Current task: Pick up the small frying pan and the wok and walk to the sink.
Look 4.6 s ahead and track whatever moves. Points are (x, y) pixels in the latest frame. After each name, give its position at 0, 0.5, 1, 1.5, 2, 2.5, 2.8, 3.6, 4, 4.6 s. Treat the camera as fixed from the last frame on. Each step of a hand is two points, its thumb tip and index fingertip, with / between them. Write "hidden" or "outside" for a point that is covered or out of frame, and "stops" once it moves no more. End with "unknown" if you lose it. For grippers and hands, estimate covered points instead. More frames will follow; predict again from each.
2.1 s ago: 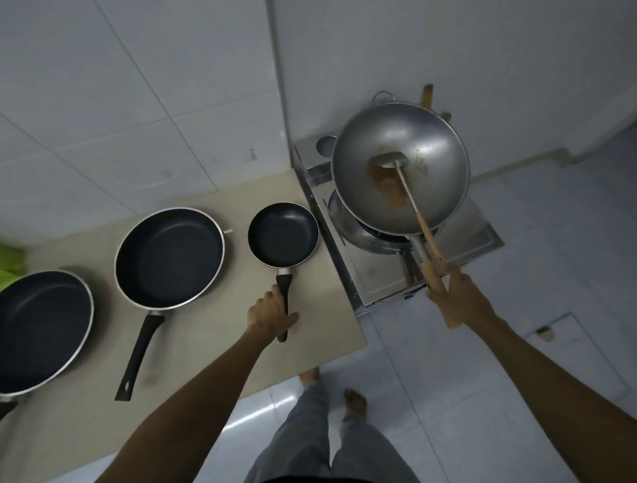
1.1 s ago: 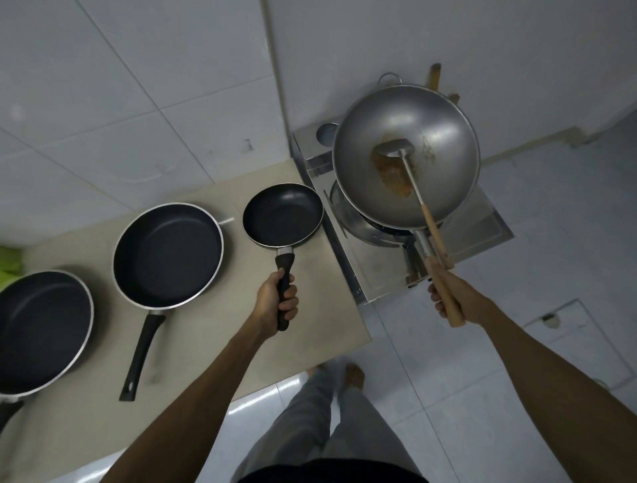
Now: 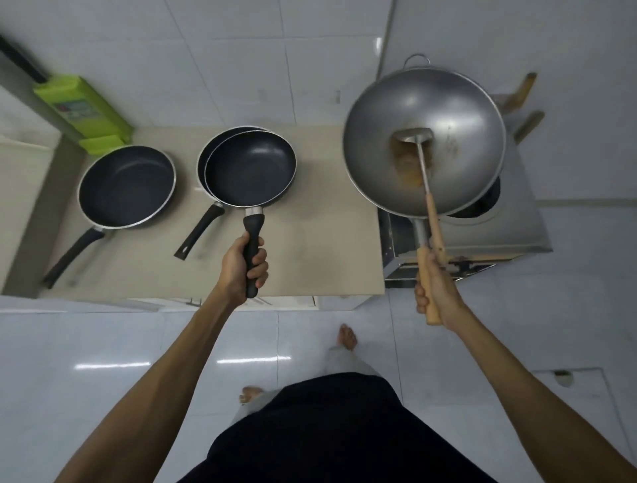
small black frying pan: (251, 169) (30, 225) outside outside outside outside outside outside outside outside
steel wok with wooden handle: (424, 142) (252, 154) (41, 166) outside outside outside outside outside outside outside
metal spatula with wooden handle: (428, 194) (267, 214) (69, 214) outside outside outside outside outside outside outside
left hand: (250, 234)/(261, 246) (21, 321)/(35, 331) outside outside outside outside outside outside outside outside
right hand: (430, 252)/(421, 280) (269, 284)/(267, 315) (78, 278)/(91, 307) outside outside outside outside outside outside outside

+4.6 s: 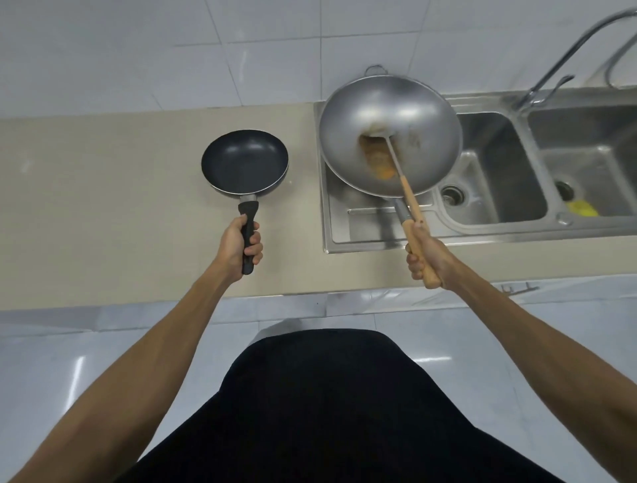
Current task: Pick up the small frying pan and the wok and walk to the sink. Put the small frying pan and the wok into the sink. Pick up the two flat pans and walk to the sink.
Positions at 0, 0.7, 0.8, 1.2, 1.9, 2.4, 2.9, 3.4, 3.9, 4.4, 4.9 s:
small black frying pan: (245, 163) (254, 150) stops
left hand: (246, 219)/(256, 230) (255, 198)/(255, 204) (259, 206)/(256, 207) (261, 217)/(259, 219) (319, 136)/(305, 127) (563, 161)/(536, 144) outside outside outside outside outside
right hand: (417, 221)/(408, 245) (382, 238)/(394, 250) (382, 244)/(393, 252) (391, 249)/(402, 254) (466, 212)/(485, 227) outside outside outside outside outside outside

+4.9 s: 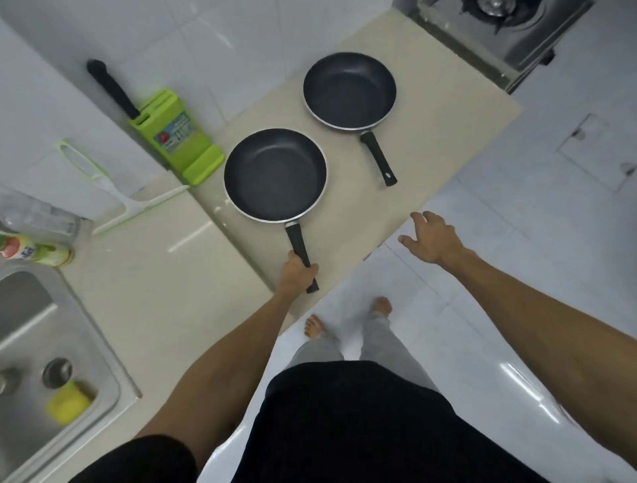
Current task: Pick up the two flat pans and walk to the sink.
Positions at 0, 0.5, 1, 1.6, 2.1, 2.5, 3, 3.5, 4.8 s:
large black frying pan with silver rim: (276, 175) (275, 168) (278, 160) (280, 159) (256, 151) (195, 215) outside outside outside
large black frying pan with silver rim: (349, 92) (349, 92) (351, 89) (353, 86) (357, 72) (326, 100) (167, 249) outside outside
left hand: (315, 267)/(301, 263) (300, 229)/(315, 241) (311, 214)/(328, 220) (316, 211)/(333, 217) (307, 221)/(323, 229) (274, 331)/(295, 333) outside outside outside
right hand: (401, 237)/(418, 217) (401, 173)/(412, 174) (378, 144)/(371, 164) (381, 133)/(386, 141) (398, 133)/(403, 147) (384, 195)/(392, 214) (263, 355)/(280, 372) (72, 475)/outside outside

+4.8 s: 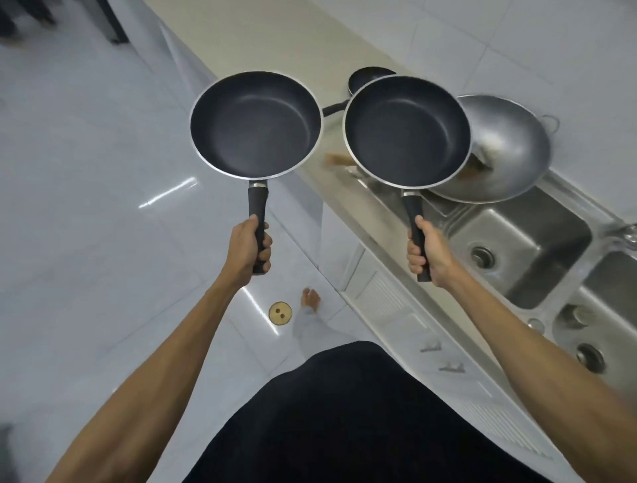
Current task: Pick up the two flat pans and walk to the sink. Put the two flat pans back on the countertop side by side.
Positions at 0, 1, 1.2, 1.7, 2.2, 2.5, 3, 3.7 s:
large black frying pan with silver rim: (256, 124) outside outside outside outside outside outside outside
large black frying pan with silver rim: (407, 131) (280, 0) outside outside (298, 3) outside (305, 5) (309, 13)
left hand: (255, 220)/(267, 231) (156, 38)/(162, 49) (156, 22)/(160, 31) (184, 16)/(185, 24) (212, 5)/(210, 11) (217, 2)/(215, 8) outside outside/(233, 5)
right hand: (416, 220)/(411, 239) (280, 67)/(271, 79) (269, 59)/(258, 68) (275, 49)/(262, 55) (281, 46)/(268, 50) (284, 41)/(271, 45) (284, 46)/(271, 50) (283, 51)/(271, 61)

